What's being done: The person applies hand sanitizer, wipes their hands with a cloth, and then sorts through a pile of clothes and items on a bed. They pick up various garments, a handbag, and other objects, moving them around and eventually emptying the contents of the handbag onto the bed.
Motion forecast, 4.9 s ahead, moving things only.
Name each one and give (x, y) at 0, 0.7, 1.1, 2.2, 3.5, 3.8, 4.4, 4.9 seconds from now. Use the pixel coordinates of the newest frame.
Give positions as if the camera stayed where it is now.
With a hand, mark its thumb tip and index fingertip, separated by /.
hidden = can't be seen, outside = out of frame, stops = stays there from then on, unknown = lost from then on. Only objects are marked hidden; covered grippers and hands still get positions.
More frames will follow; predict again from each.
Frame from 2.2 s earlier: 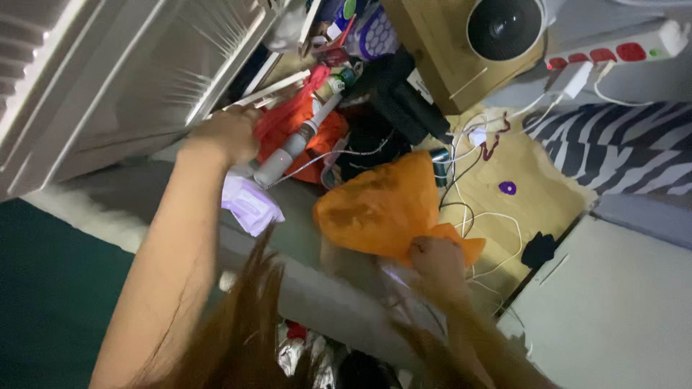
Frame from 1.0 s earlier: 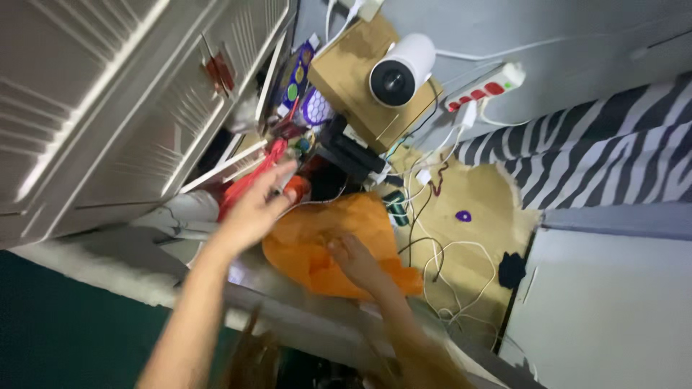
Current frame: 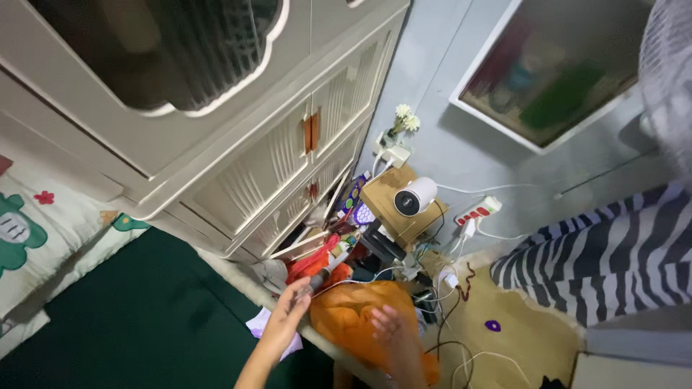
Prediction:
orange plastic bag: (359, 322) (359, 322) (359, 322) (381, 332) (462, 363) (428, 339) (442, 342) (442, 342)
left hand: (307, 300)/(309, 282) (287, 286)/(295, 279) (296, 293)/(296, 287) (320, 294)/(321, 275) (351, 297)/(359, 285) (355, 294)/(355, 287) (341, 279)/(347, 279) (334, 297)/(335, 297)
right hand: (401, 320)/(386, 310) (419, 263)/(402, 262) (397, 294)/(392, 295) (425, 364)/(425, 358) (513, 374)/(497, 364) (408, 331)/(418, 322) (342, 315)/(344, 311) (341, 303)/(347, 300)

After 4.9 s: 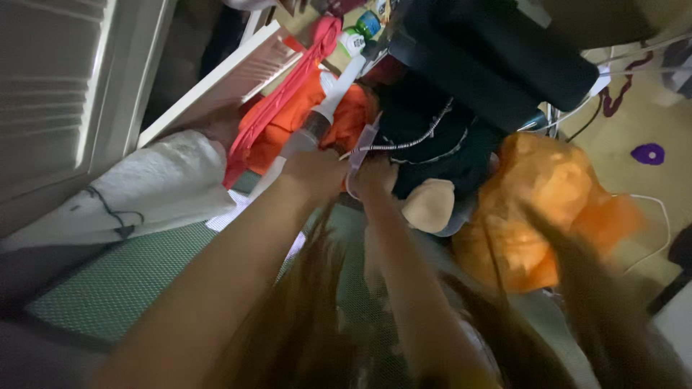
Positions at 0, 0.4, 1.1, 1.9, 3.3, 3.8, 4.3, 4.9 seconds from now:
sanitizer spray bottle with green trigger: hidden hidden (364, 192) (395, 218) hidden hidden hidden hidden
left hand: (332, 187)/(337, 182) (340, 173)/(353, 154) (354, 167)/(370, 139) (371, 216)/(384, 178) unknown
right hand: (356, 165)/(368, 154) (354, 176)/(369, 163) (365, 206)/(371, 179) (398, 230)/(414, 209) unknown

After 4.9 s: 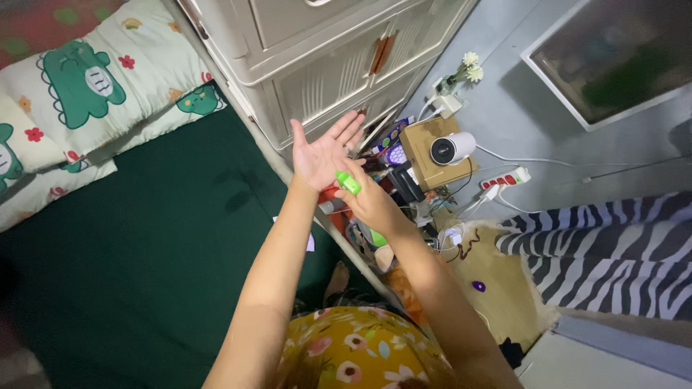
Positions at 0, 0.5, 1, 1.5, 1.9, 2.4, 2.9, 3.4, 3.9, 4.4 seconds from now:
sanitizer spray bottle with green trigger: (365, 214) (369, 215) (379, 223) (380, 221) (381, 215) (381, 224) (381, 227) (383, 228) (382, 230) (377, 206)
left hand: (289, 118)/(357, 114) (304, 121)/(370, 120) (309, 124)/(366, 123) (319, 129)/(326, 151) (309, 123)/(327, 152) (303, 126)/(328, 155) (317, 126)/(332, 150) (306, 131)/(347, 135) (301, 135)/(327, 162) (376, 193)/(378, 163)
right hand: (338, 192)/(346, 158) (343, 193)/(360, 156) (343, 193)/(364, 163) (354, 190)/(375, 160) (357, 184)/(380, 154) (349, 187)/(370, 162) (346, 194)/(368, 167) (350, 194)/(370, 169) (351, 195)/(371, 169) (404, 159)/(386, 148)

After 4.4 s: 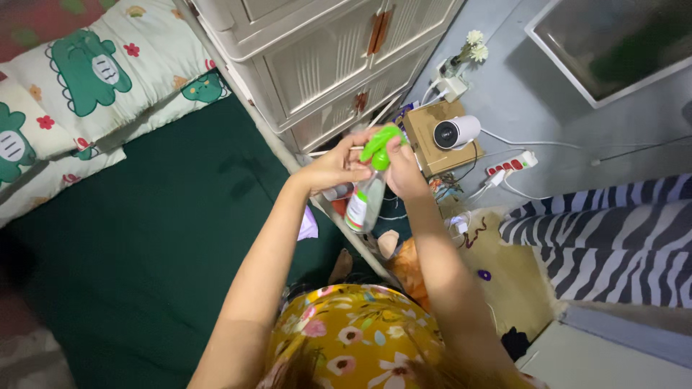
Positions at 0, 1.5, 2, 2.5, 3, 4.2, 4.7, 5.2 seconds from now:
sanitizer spray bottle with green trigger: (370, 186) (333, 185) (325, 191) (330, 203) (335, 207) (337, 224) (342, 186) (334, 214)
left hand: (369, 173)/(371, 143) (361, 175)/(373, 161) (351, 172)/(360, 159) (364, 191)/(376, 177) (367, 204)/(382, 183) (360, 220)/(379, 174) (368, 182)/(372, 170) (355, 198)/(358, 186)
right hand: (397, 138)/(379, 127) (432, 103)/(386, 85) (422, 109)/(378, 92) (421, 113)/(387, 94) (416, 116)/(388, 100) (441, 101)/(410, 79) (425, 113)/(384, 95) (410, 132)/(377, 119)

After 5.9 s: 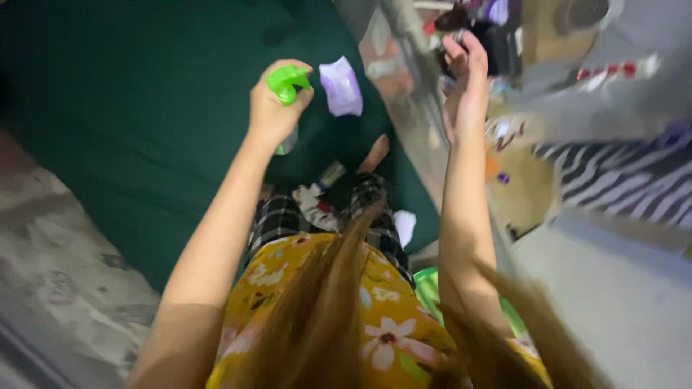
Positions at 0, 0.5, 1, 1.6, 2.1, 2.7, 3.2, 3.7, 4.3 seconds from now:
sanitizer spray bottle with green trigger: (285, 110) (223, 138) (319, 192) (357, 211) (375, 184) (393, 176) (416, 169) (333, 118) (234, 155)
small white cloth: (404, 226) (404, 226) (404, 226) (404, 226) (404, 232) (398, 206) (418, 206) (376, 216) (301, 216)
left hand: (309, 90)/(305, 72) (253, 125)/(248, 109) (353, 208)/(351, 172) (373, 223)/(379, 200) (381, 180)/(375, 175) (397, 175)/(394, 174) (419, 167)/(432, 172) (336, 124)/(359, 100) (269, 178)/(256, 134)
right hand: (479, 59)/(464, 37) (441, 179)/(439, 157) (422, 194)/(409, 153) (416, 264)/(410, 241) (395, 228)/(397, 228) (396, 217)/(396, 215) (407, 219)/(427, 205) (401, 244)/(405, 209) (392, 283)/(311, 205)

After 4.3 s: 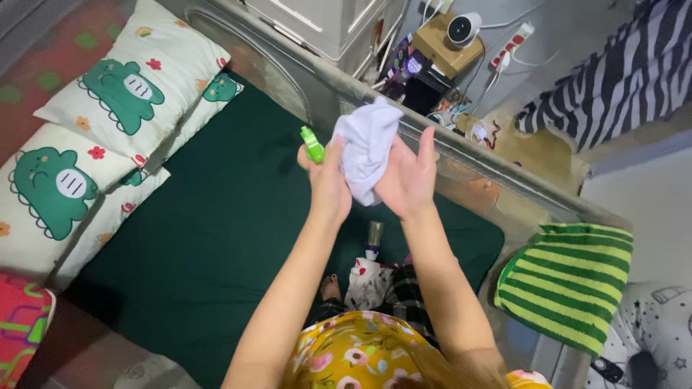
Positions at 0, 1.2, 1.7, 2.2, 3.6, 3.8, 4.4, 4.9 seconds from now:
sanitizer spray bottle with green trigger: (314, 147) (333, 183) (355, 181) (423, 169) (508, 138) (485, 136) (403, 68) (418, 25)
small white cloth: (367, 148) (357, 221) (351, 192) (390, 186) (486, 178) stops
left hand: (338, 141)/(319, 135) (347, 191)/(353, 173) (364, 187)/(361, 170) (435, 170)/(427, 162) (516, 135)/(505, 129) (492, 132)/(479, 127) (415, 75)/(406, 53) (421, 30)/(415, 13)
right hand: (435, 127)/(367, 116) (353, 143)/(368, 92) (364, 213)/(387, 173) (464, 190)/(466, 173) (494, 159)/(495, 136) (474, 157)/(472, 136) (401, 92)/(409, 66) (417, 79)/(436, 60)

